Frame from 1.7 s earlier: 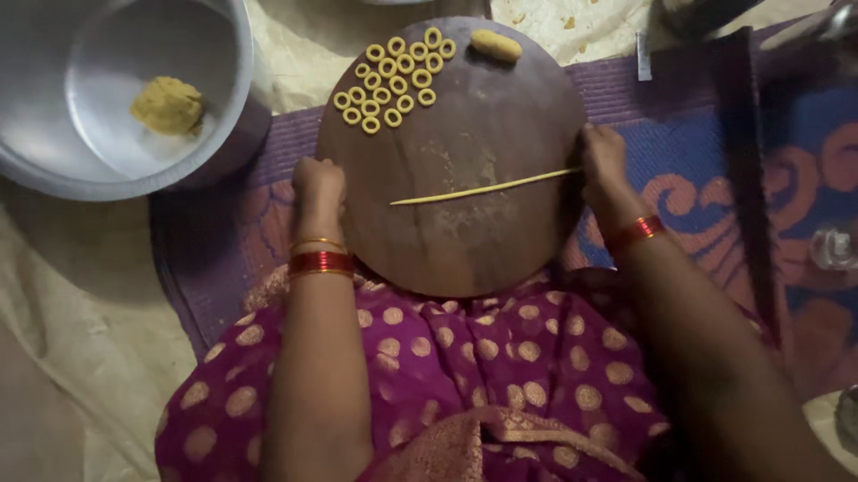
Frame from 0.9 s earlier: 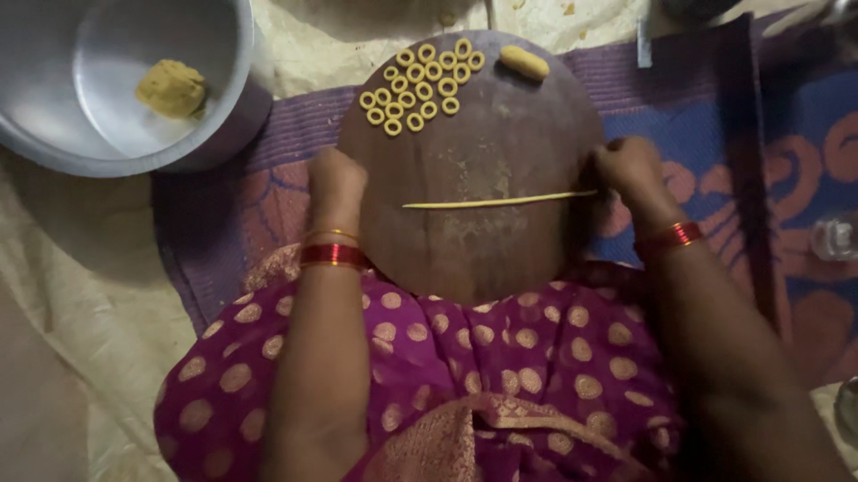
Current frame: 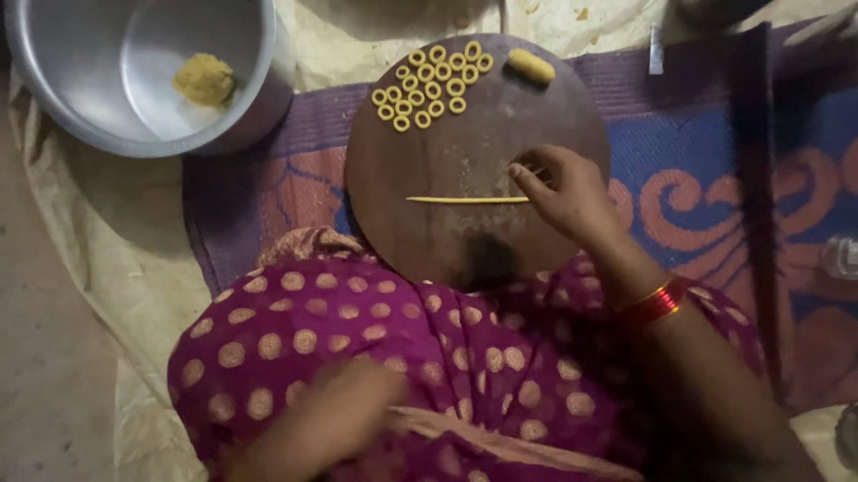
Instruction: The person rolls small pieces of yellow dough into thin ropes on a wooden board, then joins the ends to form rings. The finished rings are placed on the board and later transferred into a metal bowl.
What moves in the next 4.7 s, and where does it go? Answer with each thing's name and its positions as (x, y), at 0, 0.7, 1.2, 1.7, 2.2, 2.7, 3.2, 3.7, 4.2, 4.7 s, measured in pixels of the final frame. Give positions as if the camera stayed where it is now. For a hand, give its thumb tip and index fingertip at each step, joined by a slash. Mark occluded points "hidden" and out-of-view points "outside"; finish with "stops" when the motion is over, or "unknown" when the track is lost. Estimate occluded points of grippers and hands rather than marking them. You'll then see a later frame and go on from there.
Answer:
thin yellow dough rope: (496, 201) (492, 196) (492, 196) (491, 162) (481, 168) (473, 180) (471, 170) (482, 167) (493, 178) (504, 183)
left hand: (391, 413)/(388, 409) (430, 191)/(433, 194) (454, 195)/(451, 189) (463, 185)/(466, 192) (457, 162)/(464, 166) (450, 154)/(452, 146) (456, 166)/(459, 154) (456, 165)/(457, 155) (464, 174)/(458, 172) (465, 162)/(474, 170)
right hand: (518, 172)/(522, 165) (497, 162)/(494, 159) (473, 197)/(469, 183) (489, 163)/(491, 156) (483, 172)/(480, 168) (467, 183)/(469, 171) (476, 170)/(470, 168) (475, 165)/(485, 143) (475, 171)/(476, 155) (506, 143)/(498, 147)

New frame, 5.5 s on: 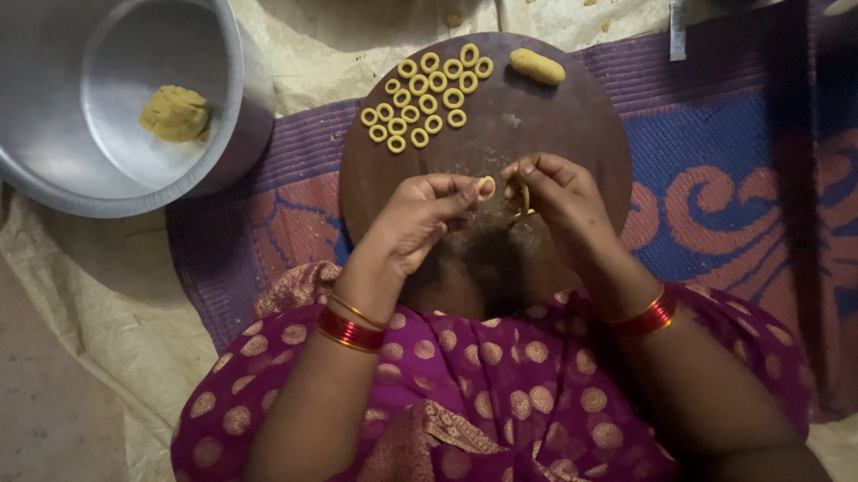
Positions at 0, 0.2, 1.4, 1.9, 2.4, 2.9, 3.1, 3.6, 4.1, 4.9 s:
thin yellow dough rope: (526, 197) (525, 197) (523, 200) (512, 203) (519, 203) (505, 190) (499, 210) (515, 216) (508, 185) (501, 193)
yellow dough ring: (485, 187) (479, 183) (472, 188) (471, 194) (371, 162) (372, 149) stops
left hand: (474, 191)/(485, 185) (473, 196)/(475, 181) (461, 179)/(471, 185) (457, 179)/(465, 186) (367, 160)/(366, 156) (404, 157)/(406, 158) (474, 183)/(481, 216) (485, 207)/(484, 228) (482, 204)/(494, 207) (482, 189)/(483, 169)
right hand: (524, 165)/(507, 173) (523, 167)/(506, 177) (521, 170)/(505, 180) (512, 175)/(497, 183) (517, 172)/(504, 180) (496, 195)/(502, 177) (491, 206)/(505, 191) (495, 226)/(492, 180) (517, 192)/(510, 182) (501, 201)/(499, 193)

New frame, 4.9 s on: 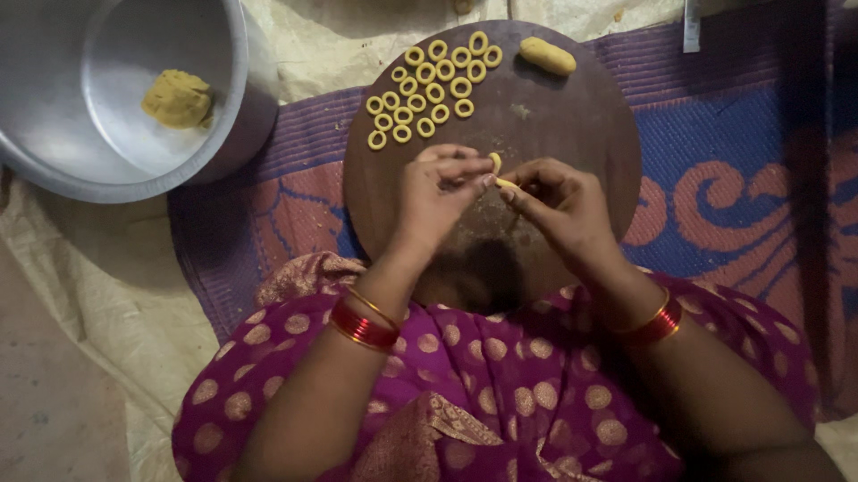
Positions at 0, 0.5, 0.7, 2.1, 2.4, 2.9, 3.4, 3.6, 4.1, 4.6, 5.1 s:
thin yellow dough rope: (507, 185) (520, 193) (528, 186) (550, 186) (549, 186) (549, 186) (522, 178) (495, 183) (497, 186) (491, 190) (498, 184)
yellow dough ring: hidden (502, 173) (500, 173) (447, 188) (394, 165) (395, 158) (391, 150) stops
left hand: (488, 181)/(489, 161) (489, 191)/(500, 173) (486, 189)/(495, 173) (453, 189)/(440, 189) (397, 166)/(390, 166) (386, 161)/(372, 161) (405, 152)/(393, 151) (475, 157)/(464, 155) (476, 182)/(472, 163) (462, 169)/(477, 186) (487, 197)/(491, 205)
right hand: (507, 193)/(505, 185) (519, 183)/(512, 182) (550, 169)/(540, 175) (564, 160)/(556, 156) (562, 159)/(554, 158) (558, 158)/(551, 158) (526, 168)/(519, 161) (503, 189)/(494, 174) (504, 202)/(511, 201) (509, 195)/(507, 176) (508, 183)/(503, 164)

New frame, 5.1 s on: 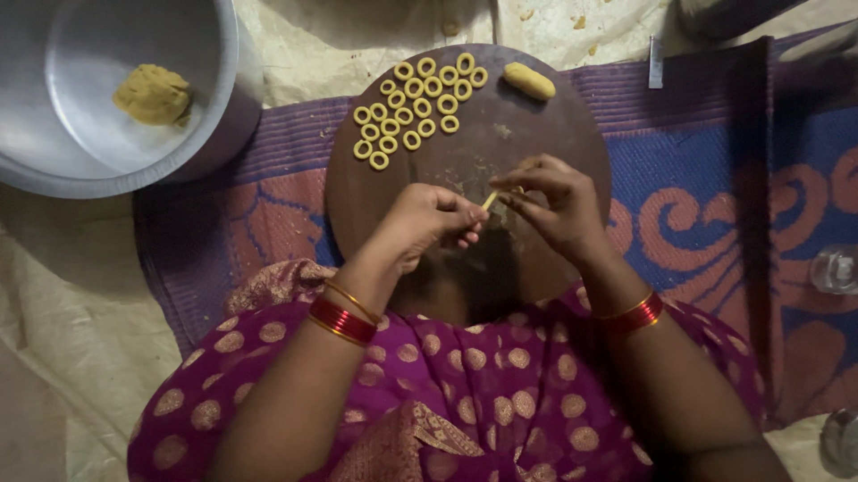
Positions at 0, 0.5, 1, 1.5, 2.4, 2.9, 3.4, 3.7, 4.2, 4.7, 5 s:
thin yellow dough rope: (492, 198) (486, 190) (483, 191) (487, 187) (533, 189) (531, 191) (534, 192) (536, 193) (539, 193) (540, 194) (505, 185)
yellow dough ring: hidden hidden hidden hidden (484, 184) (492, 181) (466, 212) (389, 173) (409, 175) (411, 162) (411, 162)
left hand: (481, 211)/(483, 219) (480, 204)/(485, 201) (473, 193)/(473, 178) (478, 192)/(479, 174) (477, 187)/(484, 184) (477, 180)/(487, 180) (468, 217)/(460, 211) (384, 176)/(387, 176) (406, 180)/(402, 175) (399, 175)/(396, 172) (445, 171)/(437, 165)
right hand: (502, 198)/(498, 180) (498, 196)/(497, 190) (494, 206)/(491, 196) (493, 199)/(487, 193) (551, 172)/(540, 176) (549, 173)/(537, 178) (550, 176)/(539, 177) (553, 175)/(542, 176) (551, 176)/(541, 173) (552, 175)/(541, 174) (507, 190)/(500, 183)

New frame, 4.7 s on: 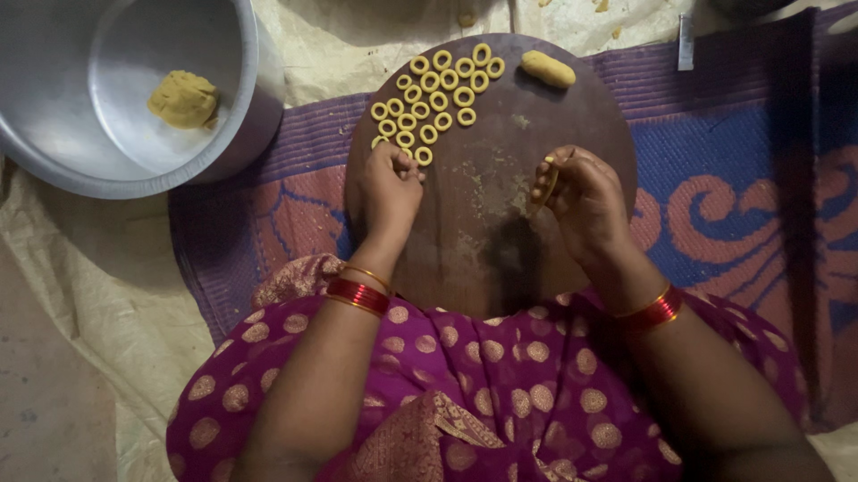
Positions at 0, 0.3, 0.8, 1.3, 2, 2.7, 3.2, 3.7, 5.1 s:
thin yellow dough rope: (550, 183) (515, 176) (503, 193) (509, 184) (498, 186) (510, 182) (522, 174) stops
yellow dough ring: hidden hidden hidden hidden hidden (494, 172) (495, 175) (496, 174) (357, 136)
left hand: (411, 169)/(408, 165) (456, 164)/(448, 158) (481, 189)/(482, 173) (492, 202)/(497, 202) (489, 186)/(489, 171) (483, 189)/(486, 175) (487, 182)/(493, 174) (484, 177)/(493, 178) (358, 144)/(356, 137)
right hand: (562, 164)/(551, 163) (516, 180)/(510, 173) (512, 200)/(520, 182) (520, 182)/(511, 162) (502, 196)/(507, 186) (515, 185)/(509, 185) (528, 170)/(521, 172) stops

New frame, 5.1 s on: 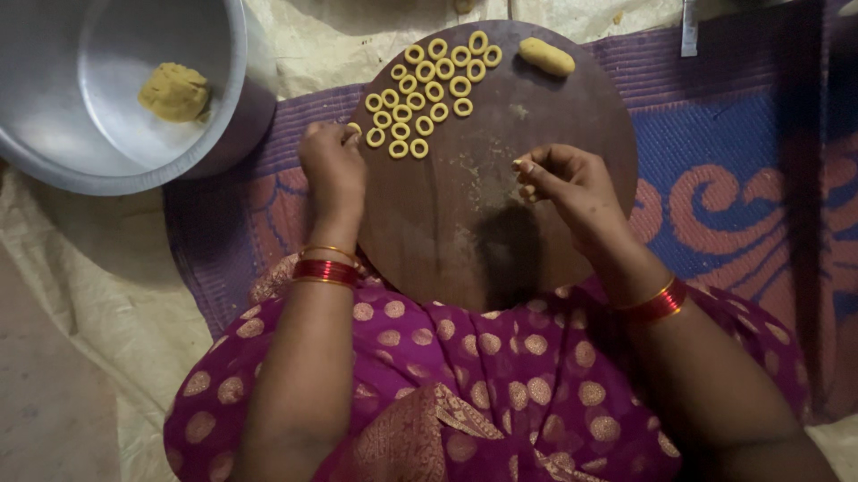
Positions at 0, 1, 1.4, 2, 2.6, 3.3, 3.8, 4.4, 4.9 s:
thin yellow dough rope: (520, 167) (516, 168) (511, 183) (510, 187) (511, 180) (503, 171) stops
left hand: (354, 138)/(352, 131) (406, 142)/(407, 129) (491, 173)/(493, 187) (497, 198)/(497, 206) (490, 197)/(495, 199) (488, 184)/(495, 179) (486, 176)/(489, 167) (489, 176)/(495, 171) (490, 177)/(495, 178)
right hand: (525, 164)/(520, 168) (519, 168)/(505, 162) (518, 187)/(517, 160) (513, 191)/(511, 163) (523, 181)/(525, 168) (518, 174)/(526, 163) (497, 189)/(510, 174) (505, 183)/(518, 158) (510, 186)/(509, 178)

